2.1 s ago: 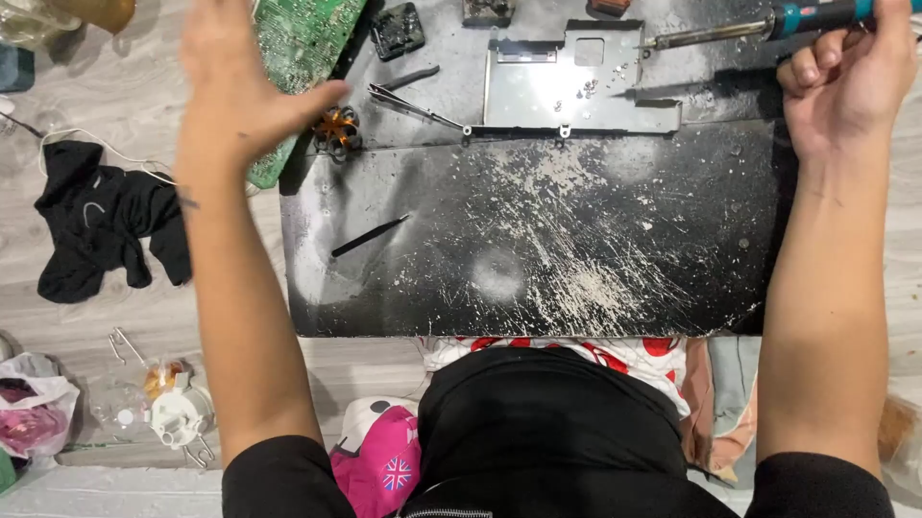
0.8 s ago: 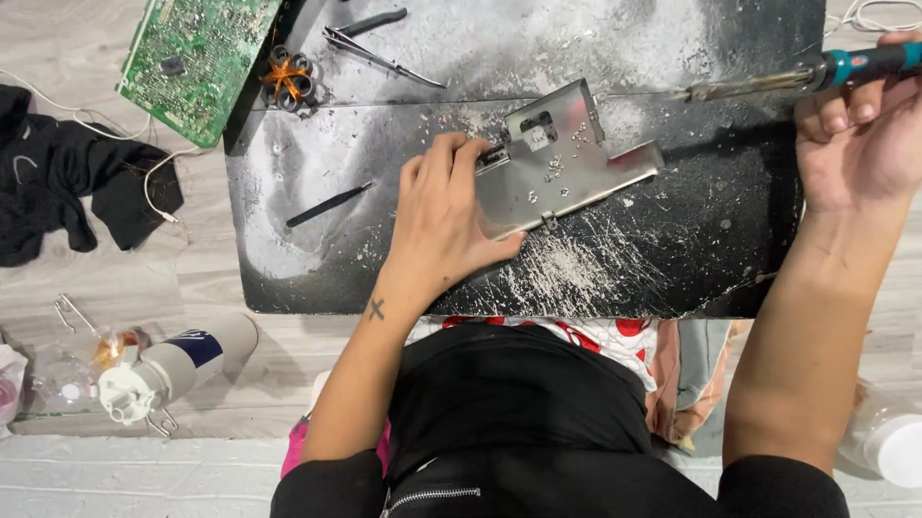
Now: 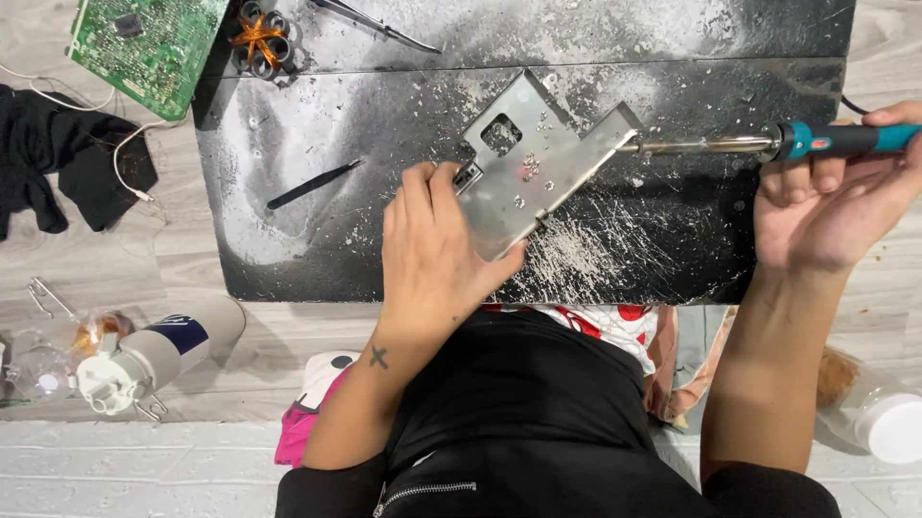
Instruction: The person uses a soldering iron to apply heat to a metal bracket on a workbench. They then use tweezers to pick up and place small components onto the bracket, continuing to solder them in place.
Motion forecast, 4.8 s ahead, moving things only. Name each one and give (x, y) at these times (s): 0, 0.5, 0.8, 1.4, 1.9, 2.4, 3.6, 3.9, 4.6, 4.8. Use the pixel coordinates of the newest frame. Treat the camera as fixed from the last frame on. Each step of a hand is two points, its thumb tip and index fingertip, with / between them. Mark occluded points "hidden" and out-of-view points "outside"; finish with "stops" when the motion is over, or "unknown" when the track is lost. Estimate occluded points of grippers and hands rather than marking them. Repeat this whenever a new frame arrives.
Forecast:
silver metal bracket: (536, 167) (542, 192) (535, 197) (524, 193) stops
teal and black soldering iron: (792, 141) (743, 155) (691, 153) (665, 152) (664, 150) (665, 149) (662, 149) stops
left hand: (519, 240)/(453, 171) (562, 262)/(468, 180) (498, 272)/(453, 184) (451, 237)/(448, 213) (447, 236)/(443, 216) (446, 234)/(442, 218) stops
right hand: (921, 132)/(873, 130) (882, 90)/(835, 102) (818, 71)/(768, 100) (761, 77)/(729, 107) (763, 75)/(725, 103) (763, 73)/(724, 102) (757, 73)/(724, 99) (751, 74)/(717, 101) (761, 73)/(728, 97) (750, 72)/(718, 98)

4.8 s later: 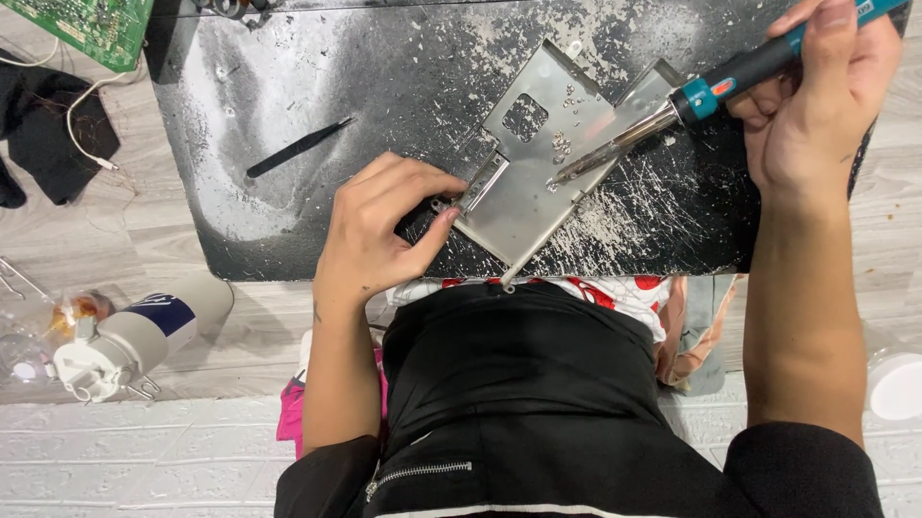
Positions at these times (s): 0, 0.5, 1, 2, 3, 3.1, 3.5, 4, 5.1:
right hand: outside/(784, 36) outside/(788, 35) outside/(803, 14) outside/(785, 25) outside/(784, 30) outside/(783, 28) outside/(784, 30) outside/(769, 34) outside/(777, 31)

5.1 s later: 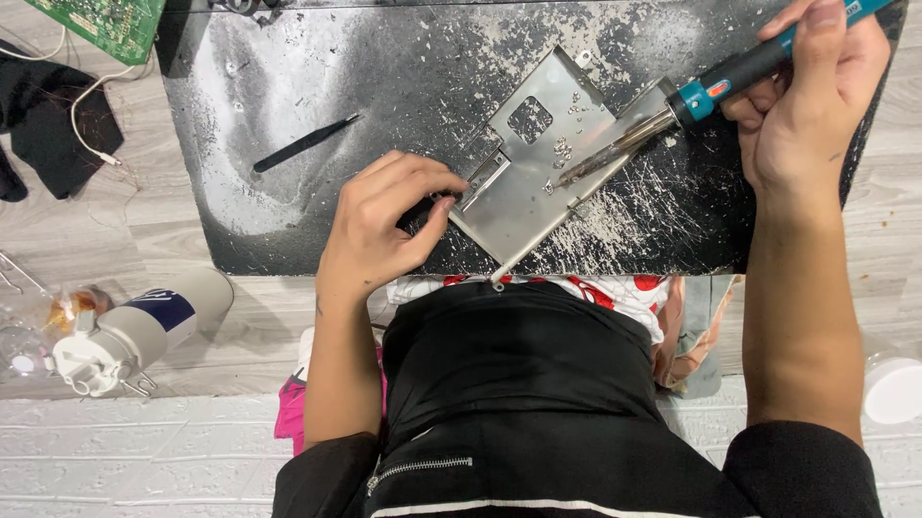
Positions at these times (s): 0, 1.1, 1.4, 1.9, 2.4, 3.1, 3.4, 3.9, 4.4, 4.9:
teal and black soldering iron: (703, 95) (702, 96) (704, 96) (732, 76) (736, 77) (740, 68) (745, 69) (735, 78) (724, 78) (723, 78)
right hand: outside/(777, 36) outside/(773, 40) outside/(774, 38) outside/(820, 25) outside/(820, 21) outside/(828, 19) outside/(835, 19) outside/(822, 22) outside/(807, 22) outside/(803, 21)

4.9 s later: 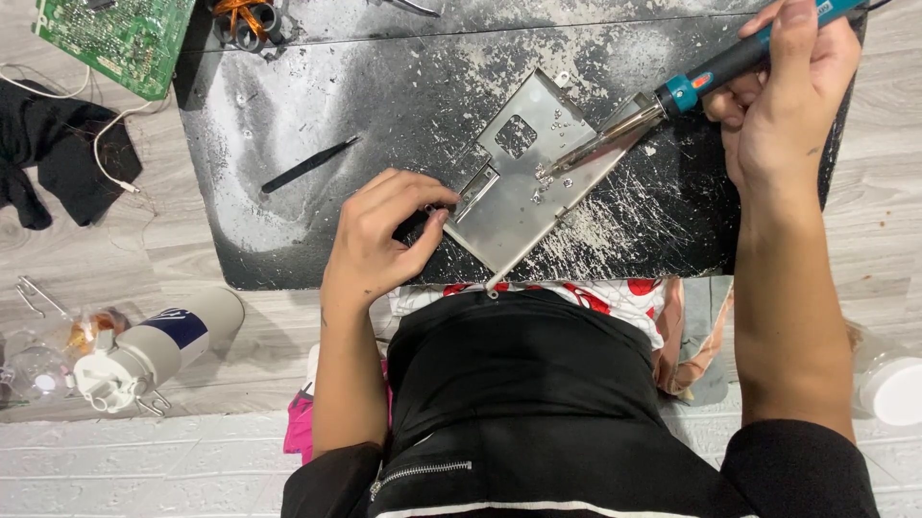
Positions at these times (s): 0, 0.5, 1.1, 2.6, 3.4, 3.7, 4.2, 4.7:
silver metal bracket: (539, 174) (539, 174) (537, 172) (538, 160) stops
left hand: (444, 204)/(452, 203) (444, 206)/(452, 200) (442, 201)/(449, 197) (431, 185)/(442, 183) (496, 273)/(472, 172) (487, 254)/(472, 172) stops

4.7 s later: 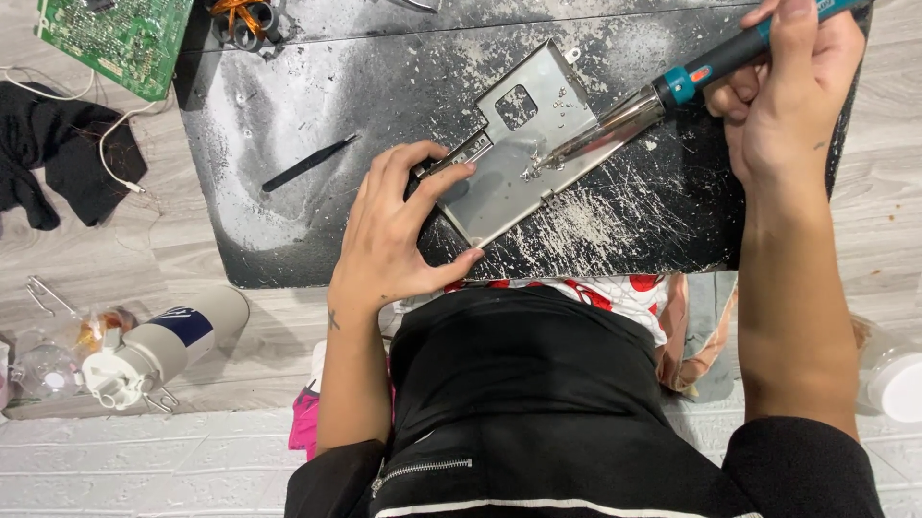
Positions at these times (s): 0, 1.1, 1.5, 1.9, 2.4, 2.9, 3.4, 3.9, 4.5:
teal and black soldering iron: (687, 82) (681, 87) (673, 92) (674, 92) (675, 98) (682, 102) (685, 104) (686, 91) (687, 85)
left hand: (484, 244)/(468, 167) (481, 243)/(467, 170) (483, 243)/(468, 170) (482, 242)/(468, 170) (483, 243)/(468, 172) (481, 243)/(466, 173) (495, 259)/(471, 160) (487, 255)/(473, 164) (487, 251)/(471, 163)
right hand: outside/(758, 27) outside/(751, 34) (788, 5)/(740, 41) (789, 6)/(739, 41) (790, 17)/(747, 46) (745, 34)/(766, 41) (747, 38)/(764, 42) (752, 18)/(765, 31) (749, 14)/(762, 30)

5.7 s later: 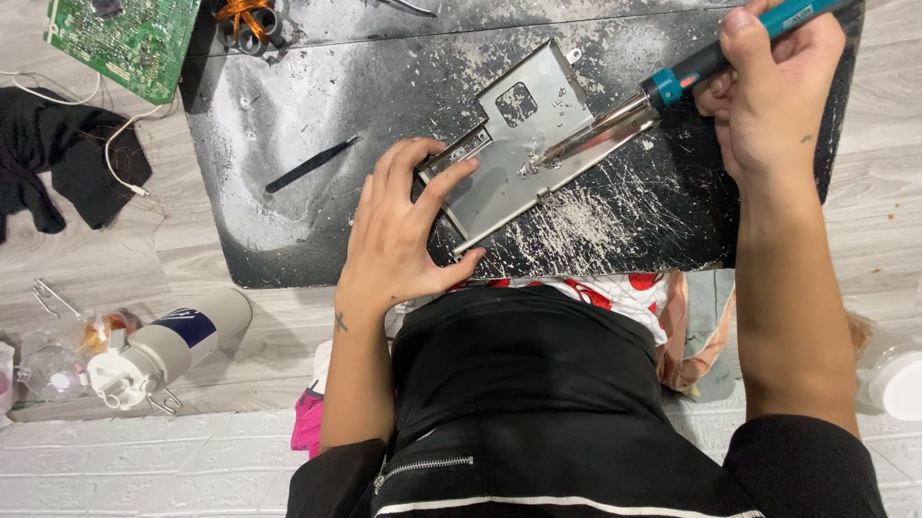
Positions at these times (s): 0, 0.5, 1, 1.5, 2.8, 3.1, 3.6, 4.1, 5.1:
right hand: (732, 10)/(750, 26) (730, 7)/(743, 31) (738, 2)/(764, 32) (737, 2)/(766, 28) (737, 4)/(769, 38) (737, 10)/(770, 35) (742, 4)/(777, 42) (742, 7)/(777, 48) (749, 9)/(789, 35)

